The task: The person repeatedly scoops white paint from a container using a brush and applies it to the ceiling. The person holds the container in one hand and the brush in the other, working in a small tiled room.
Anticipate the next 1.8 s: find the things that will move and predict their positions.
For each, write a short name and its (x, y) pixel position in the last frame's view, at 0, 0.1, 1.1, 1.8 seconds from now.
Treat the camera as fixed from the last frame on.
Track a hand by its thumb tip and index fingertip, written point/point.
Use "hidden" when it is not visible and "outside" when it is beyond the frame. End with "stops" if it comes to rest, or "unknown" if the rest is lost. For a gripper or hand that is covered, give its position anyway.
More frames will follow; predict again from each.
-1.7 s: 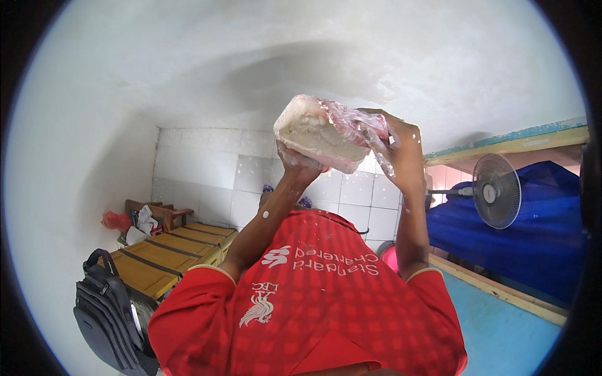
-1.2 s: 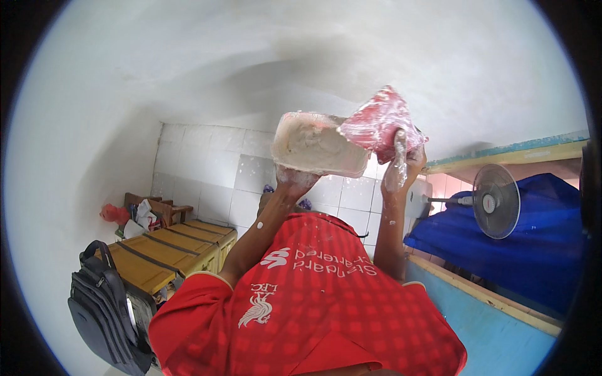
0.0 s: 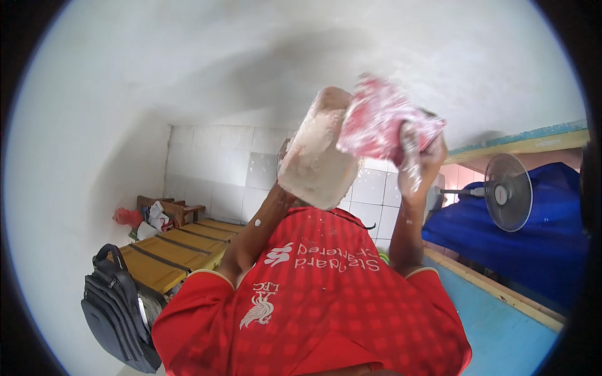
rectangular plastic tub of white paste: (320, 149) (324, 142) (321, 82) (311, 78)
red plastic scraper: (386, 122) (366, 133) (325, 75) (320, 64)
left hand: (312, 154)/(323, 135) (312, 153)/(320, 133) (297, 93)/(309, 71) (296, 83)/(294, 66)
right hand: (400, 120)/(402, 109) (378, 132)/(385, 117) (341, 82)/(333, 59) (328, 79)/(326, 52)

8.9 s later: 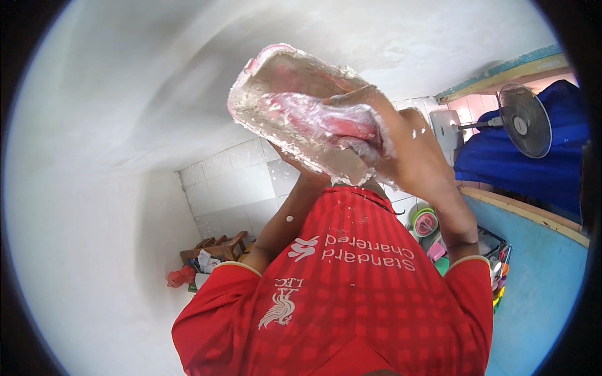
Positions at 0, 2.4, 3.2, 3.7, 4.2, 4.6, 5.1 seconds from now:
rectangular plastic tub of white paste: hidden (307, 103) (308, 100) (307, 101) (317, 104) (317, 110) (328, 114)
red plastic scraper: (325, 119) (329, 112) (334, 89) (318, 118) (328, 122) (318, 105) (334, 75)
right hand: (358, 148)/(360, 100) (360, 136)/(358, 95) (367, 118)/(362, 79) (360, 145)/(350, 102) (363, 148)/(346, 99) (356, 130)/(348, 91) (377, 101)/(348, 67)

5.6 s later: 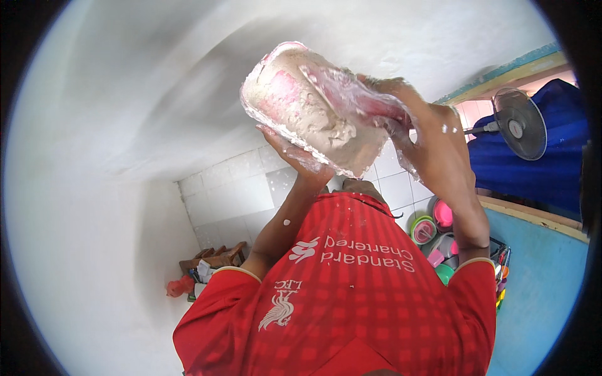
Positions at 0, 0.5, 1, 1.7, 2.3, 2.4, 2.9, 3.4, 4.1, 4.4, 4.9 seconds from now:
rectangular plastic tub of white paste: (310, 110) (311, 104) (335, 103) (343, 103) (335, 103) (331, 105) (322, 111) (310, 108) (300, 119) (305, 120) (318, 125)
red plastic scraper: (356, 99) (339, 82) (377, 39) (396, 54) (370, 66) (395, 54) (375, 117) (354, 101) (354, 116) (356, 122) (352, 131)
left hand: (263, 133)/(277, 91) (268, 145)/(275, 101) (274, 132)/(298, 92) (283, 141)/(308, 94) (283, 136)/(303, 95) (281, 137)/(294, 97) (287, 132)/(290, 105) (278, 133)/(267, 95) (271, 155)/(263, 112) (306, 146)/(263, 112) (317, 148)/(287, 102)
right hand: (391, 121)/(375, 85) (374, 101)/(358, 62) (388, 77)/(384, 28) (411, 88)/(413, 43) (397, 92)/(387, 47) (404, 84)/(426, 28) (402, 124)/(389, 88) (380, 118)/(375, 95) (368, 132)/(369, 117) (373, 137)/(378, 123) (367, 145)/(364, 130)

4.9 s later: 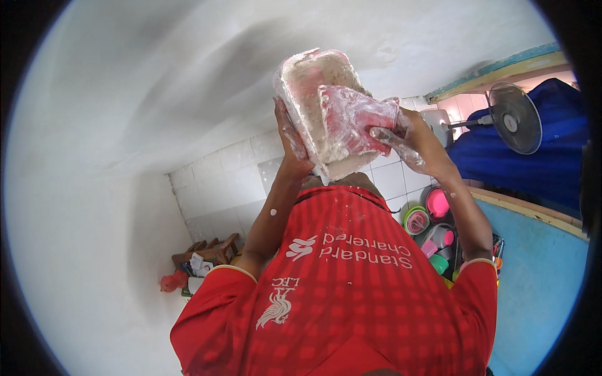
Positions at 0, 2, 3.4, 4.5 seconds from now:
rectangular plastic tub of white paste: (323, 113) (319, 120) (369, 95) (387, 83)
red plastic scraper: (357, 120) (347, 126) (412, 93) (428, 72)
left hand: (323, 137)/(290, 89) (312, 137)/(280, 109) (371, 110)/(340, 79) (399, 101)/(344, 70)
right hand: (373, 135)/(369, 120) (380, 146)/(383, 128) (431, 114)/(430, 81) (443, 98)/(437, 69)

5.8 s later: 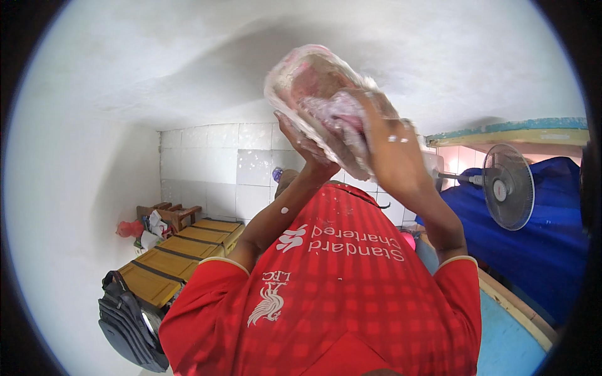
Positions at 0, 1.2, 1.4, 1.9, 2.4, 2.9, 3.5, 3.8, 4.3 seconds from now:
rectangular plastic tub of white paste: (325, 108) (313, 109) (318, 112) (316, 115) (314, 117) (312, 116) stops
red plastic scraper: (337, 112) (334, 101) (318, 116) (320, 112) (329, 109) (338, 105) (329, 108) (343, 101) (336, 103)
right hand: (361, 135)/(364, 96) (353, 129)/(352, 83) (346, 137)/(344, 94) (354, 138)/(349, 94) (355, 136)/(343, 93) (354, 139)/(339, 97) (355, 134)/(338, 79) (369, 126)/(360, 70) (367, 127)/(349, 82)

